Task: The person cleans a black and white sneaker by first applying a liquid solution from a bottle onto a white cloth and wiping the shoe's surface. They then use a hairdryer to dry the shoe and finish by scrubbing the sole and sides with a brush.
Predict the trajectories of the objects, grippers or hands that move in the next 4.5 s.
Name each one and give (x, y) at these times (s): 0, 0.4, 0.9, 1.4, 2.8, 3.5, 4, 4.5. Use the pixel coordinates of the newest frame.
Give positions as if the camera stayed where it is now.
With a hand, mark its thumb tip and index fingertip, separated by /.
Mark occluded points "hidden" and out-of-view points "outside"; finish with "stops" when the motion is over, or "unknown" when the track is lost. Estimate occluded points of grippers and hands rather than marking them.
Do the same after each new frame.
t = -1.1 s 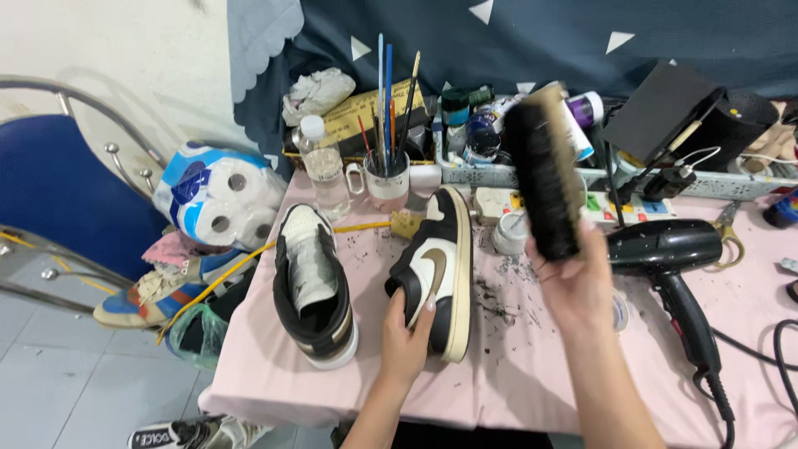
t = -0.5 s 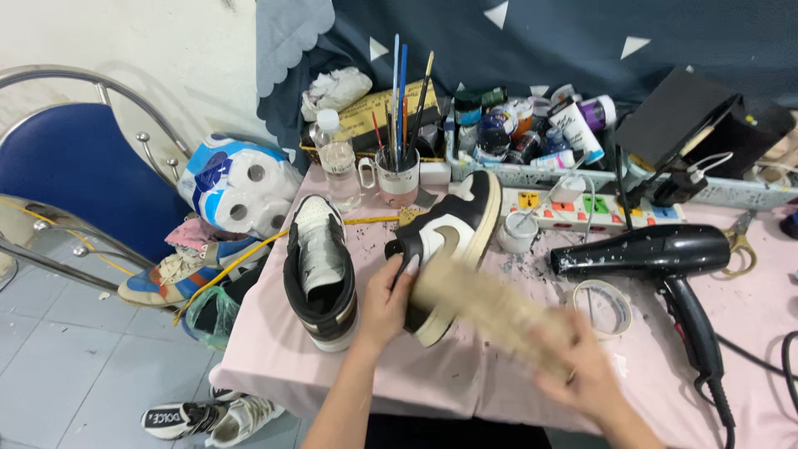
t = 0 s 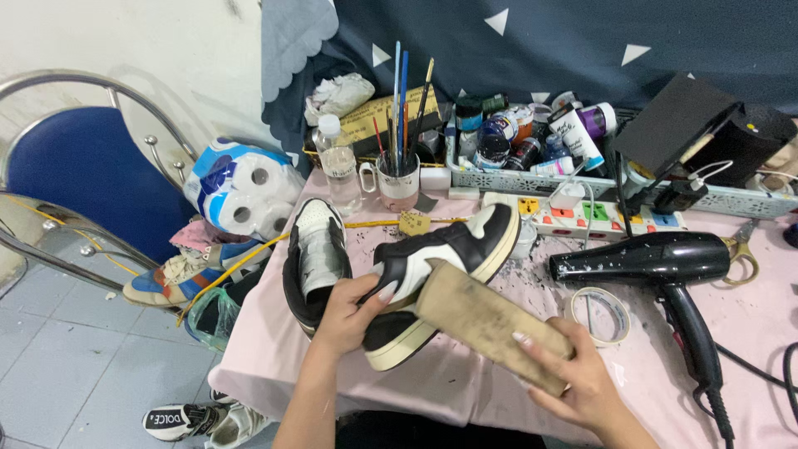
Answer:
wooden shoe brush with black bristles: (493, 324) (563, 220) (515, 309) (489, 302) (539, 102) stops
black and white low-top sneaker with brown swoosh: (430, 272) (435, 281) (442, 231) (435, 223) (476, 227) (478, 222) (467, 243) (461, 232)
roll of masking tape: (597, 316) (597, 316) (597, 316) (597, 316) (597, 316) (597, 316) (595, 299) (577, 306)
thin silver-handled paintbrush: (559, 191) (559, 191) (559, 191) (559, 191) (551, 214) (588, 211) (580, 209) (580, 209)
left hand: (390, 293)/(384, 298) (343, 276)/(367, 271) (389, 257)/(416, 234) (384, 248)/(416, 228) (445, 249)/(440, 237) (427, 232)/(417, 224) (421, 253)/(419, 251) (426, 256)/(404, 227)
right hand: (534, 375)/(530, 332) (609, 264)/(579, 264) (528, 374)/(547, 329) (517, 370)/(538, 327) (564, 204)/(568, 208) (576, 211)/(586, 221) (590, 291)/(591, 286) (601, 346)/(597, 320)

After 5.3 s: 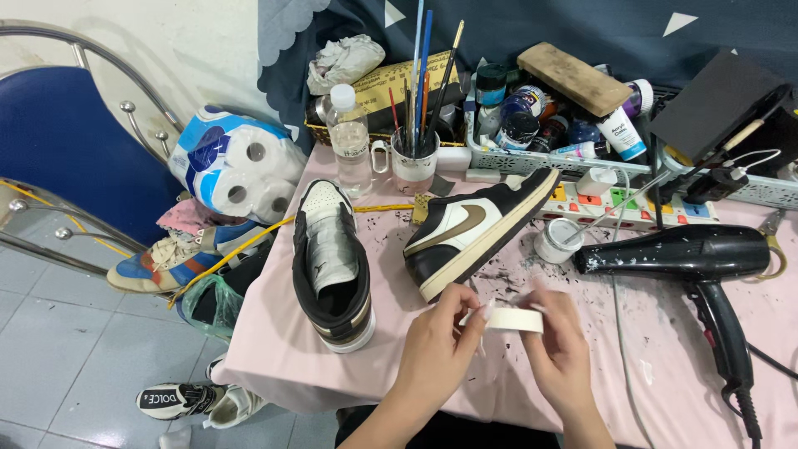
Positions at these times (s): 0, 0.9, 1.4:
roll of masking tape: (512, 319) (559, 270) (582, 258)
left hand: (486, 313)/(475, 309) (526, 341)/(534, 327) (503, 305)/(488, 306)
right hand: (523, 327)/(530, 291) (564, 295)/(539, 262) (552, 274)/(564, 240)

